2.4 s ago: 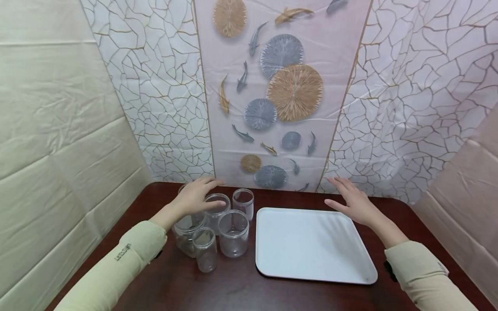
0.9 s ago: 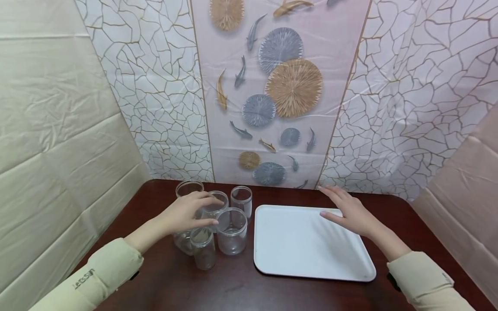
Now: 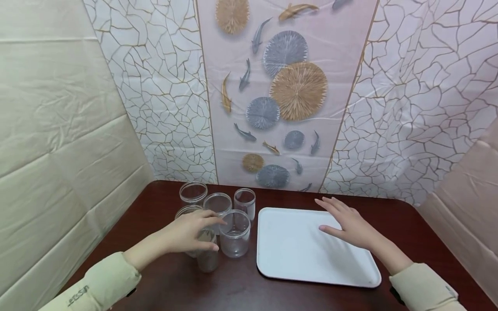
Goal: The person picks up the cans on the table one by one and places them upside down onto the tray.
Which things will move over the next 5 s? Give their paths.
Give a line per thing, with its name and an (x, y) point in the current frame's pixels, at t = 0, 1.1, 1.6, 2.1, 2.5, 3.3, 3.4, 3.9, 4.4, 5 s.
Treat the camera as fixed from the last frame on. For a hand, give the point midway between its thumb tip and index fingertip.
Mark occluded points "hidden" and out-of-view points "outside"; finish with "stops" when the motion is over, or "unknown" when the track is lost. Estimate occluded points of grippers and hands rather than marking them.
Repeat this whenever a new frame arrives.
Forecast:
tall slim clear plastic jar: (207, 254) (206, 252) (206, 252) (207, 254) (208, 255) (212, 255) (213, 254) (218, 246) (220, 241) (227, 228)
left hand: (228, 234) (212, 245) (212, 245) (212, 246) (212, 249) (214, 246) (215, 245) (220, 238) (220, 235) (223, 222)
right hand: (322, 213) (321, 220) (322, 220) (322, 219) (324, 215) (330, 205) (330, 205) (331, 203) (335, 201) (337, 197)

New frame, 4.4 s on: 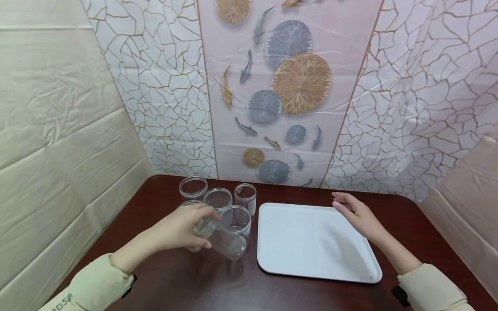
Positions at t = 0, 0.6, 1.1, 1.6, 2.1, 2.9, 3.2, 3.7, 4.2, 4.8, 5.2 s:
tall slim clear plastic jar: (221, 238) (228, 225) (231, 209) (234, 200) (238, 190) (251, 188) (260, 187) (273, 186) (283, 188) (292, 191) (289, 190)
left hand: (221, 231) (223, 219) (225, 208) (227, 202) (229, 193) (240, 188) (250, 186) (262, 183) (272, 186) (281, 189) (278, 186)
right hand: (337, 197) (339, 193) (339, 191) (343, 186) (337, 184) (322, 176) (316, 174) (309, 171) (307, 170) (303, 176) (301, 183)

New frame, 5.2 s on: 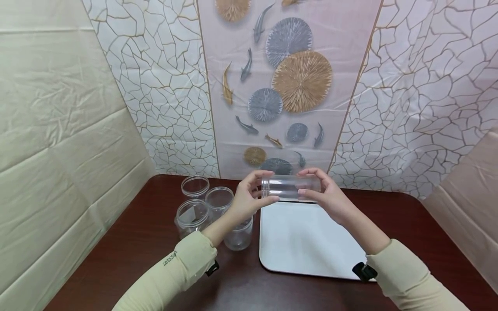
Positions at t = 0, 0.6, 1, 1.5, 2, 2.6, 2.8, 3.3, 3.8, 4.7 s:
tall slim clear plastic jar: (290, 188) (288, 188) (285, 187) (289, 187) (294, 190) (306, 192) (313, 194) (322, 194) (332, 194) (344, 200)
left hand: (279, 185) (277, 187) (272, 186) (267, 186) (253, 183) (236, 188) (230, 192) (215, 195) (204, 201) (201, 210)
right hand: (302, 182) (300, 183) (299, 182) (302, 182) (306, 184) (319, 186) (324, 188) (334, 189) (343, 189) (350, 192)

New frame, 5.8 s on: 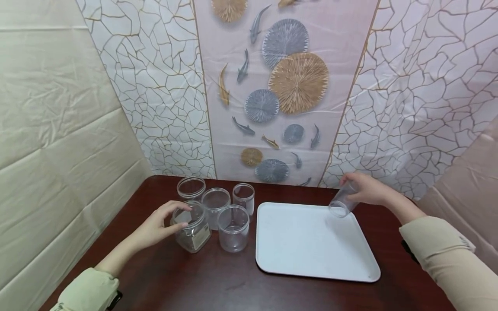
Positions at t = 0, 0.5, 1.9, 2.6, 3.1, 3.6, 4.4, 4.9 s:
tall slim clear plastic jar: (345, 199) (349, 207) stops
left hand: (195, 217) (195, 217) (193, 220) (192, 219) (194, 218) (196, 217) (212, 215) (216, 214)
right hand: (346, 193) (347, 198) (342, 203) (336, 200) (336, 196) (338, 186) (333, 182) (323, 187)

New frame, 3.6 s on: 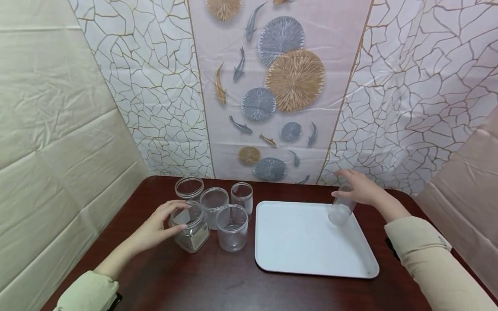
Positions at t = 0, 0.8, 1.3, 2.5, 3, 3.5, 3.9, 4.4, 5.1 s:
square clear jar with label: (190, 227) (190, 227) (190, 227) (190, 227) (189, 227) (188, 225) (185, 225) (182, 215) (192, 195)
left hand: (194, 217) (210, 215) (215, 214) (210, 217) (207, 216) (204, 215) (199, 211) (197, 200) (193, 182)
right hand: (336, 184) (331, 179) (321, 184) (311, 193) stops

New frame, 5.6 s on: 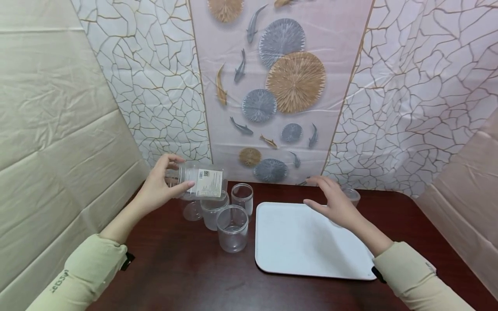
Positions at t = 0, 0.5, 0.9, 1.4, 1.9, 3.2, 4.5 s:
square clear jar with label: (201, 182) (210, 182) (217, 180) (228, 181) (241, 185) (263, 194) (270, 194)
left hand: (194, 172) (202, 171) (207, 170) (217, 173) (230, 177) (251, 184) (257, 185)
right hand: (310, 191) (312, 185) (312, 180) (310, 176) (305, 176) (290, 180) (290, 180)

